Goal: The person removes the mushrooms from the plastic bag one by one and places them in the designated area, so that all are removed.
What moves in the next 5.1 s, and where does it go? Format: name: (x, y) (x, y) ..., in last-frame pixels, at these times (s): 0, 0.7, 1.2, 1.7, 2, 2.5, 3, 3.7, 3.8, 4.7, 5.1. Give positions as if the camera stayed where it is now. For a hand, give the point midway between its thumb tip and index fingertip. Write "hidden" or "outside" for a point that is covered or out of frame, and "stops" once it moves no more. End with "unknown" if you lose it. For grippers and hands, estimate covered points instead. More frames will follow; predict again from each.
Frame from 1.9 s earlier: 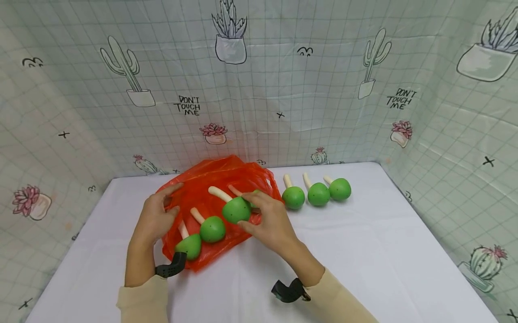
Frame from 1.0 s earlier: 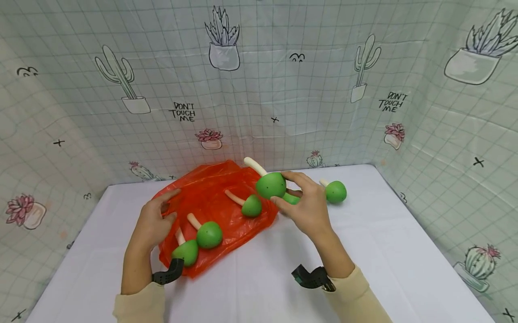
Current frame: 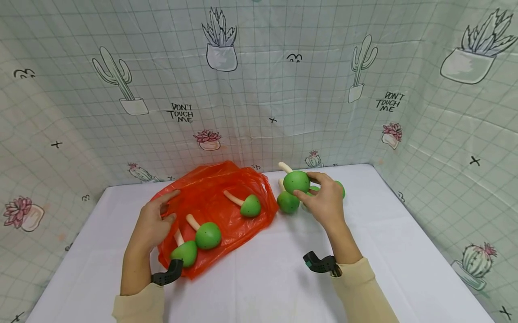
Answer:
green toy mushroom: (295, 180) (300, 185) (303, 195) (306, 201) (307, 205) (305, 209) (304, 214) stops
right hand: (303, 182) (308, 187) (310, 196) (315, 201) (316, 207) (315, 213) (314, 216) (310, 205) (304, 203) (254, 205) (231, 214)

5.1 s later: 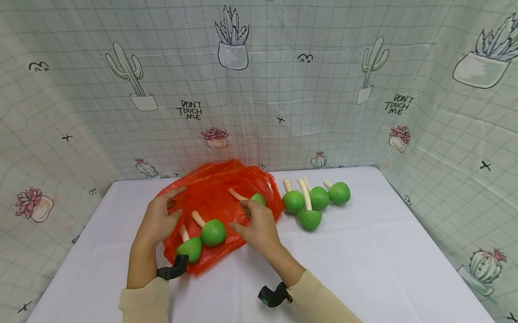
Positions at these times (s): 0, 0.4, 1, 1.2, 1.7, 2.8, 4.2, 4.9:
green toy mushroom: (211, 230) (211, 230) (211, 229) (211, 230) (211, 231) (220, 227) (258, 200) (296, 193)
right hand: (238, 212) (225, 220) (217, 231) (217, 232) (217, 232) (227, 227) (265, 201) (302, 191)

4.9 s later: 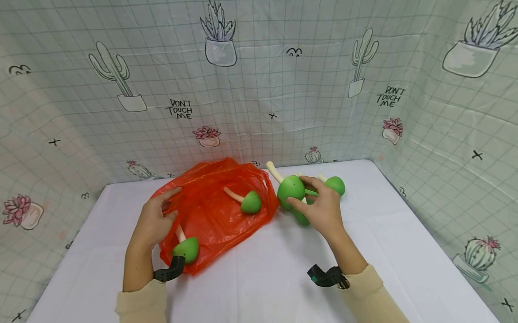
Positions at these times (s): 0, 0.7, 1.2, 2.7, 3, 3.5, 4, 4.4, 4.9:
green toy mushroom: (289, 189) (327, 183) (337, 191) (334, 206) (334, 206) stops
right hand: (295, 188) (332, 185) (342, 192) (341, 209) (341, 210) (342, 207) (342, 198) (322, 192) (272, 194)

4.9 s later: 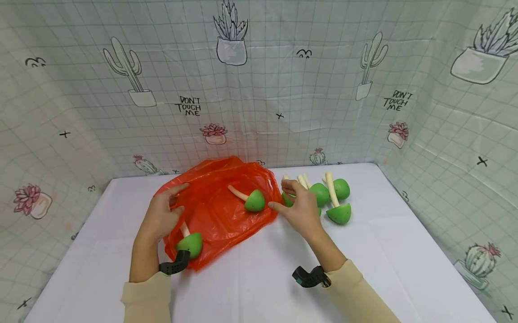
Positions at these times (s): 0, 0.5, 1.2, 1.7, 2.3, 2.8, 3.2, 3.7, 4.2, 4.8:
green toy mushroom: (189, 241) (189, 241) (189, 241) (189, 242) (189, 241) (192, 239) (197, 235) (206, 229) (218, 221) (231, 212)
right hand: (277, 193) (234, 203) (204, 233) (197, 243) (194, 246) (197, 241) (203, 237) (212, 231) (224, 222) (237, 212)

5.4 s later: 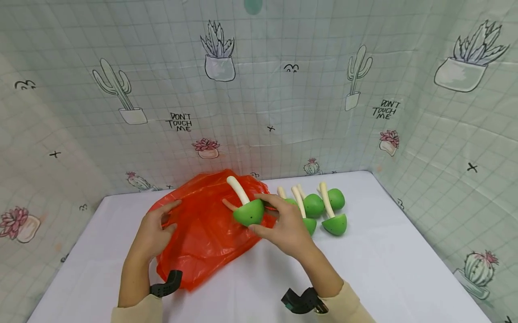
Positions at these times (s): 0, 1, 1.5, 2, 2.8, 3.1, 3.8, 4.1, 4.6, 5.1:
green toy mushroom: (248, 209) (327, 180) (347, 186) (356, 193) (354, 204) (352, 207) stops
right hand: (255, 210) (332, 183) (353, 188) (362, 195) (360, 204) (358, 206) (358, 209) (357, 208) (359, 203) (350, 195)

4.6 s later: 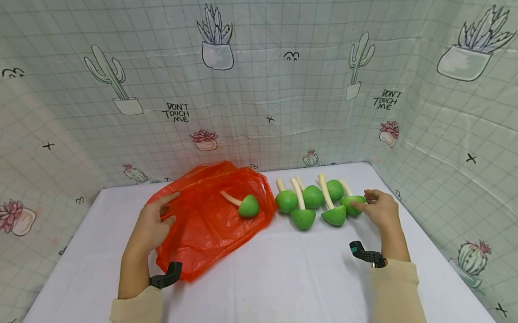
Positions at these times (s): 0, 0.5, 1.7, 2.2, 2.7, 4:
right hand: (359, 195) (350, 188) (290, 186) (258, 190) (248, 196) (246, 200)

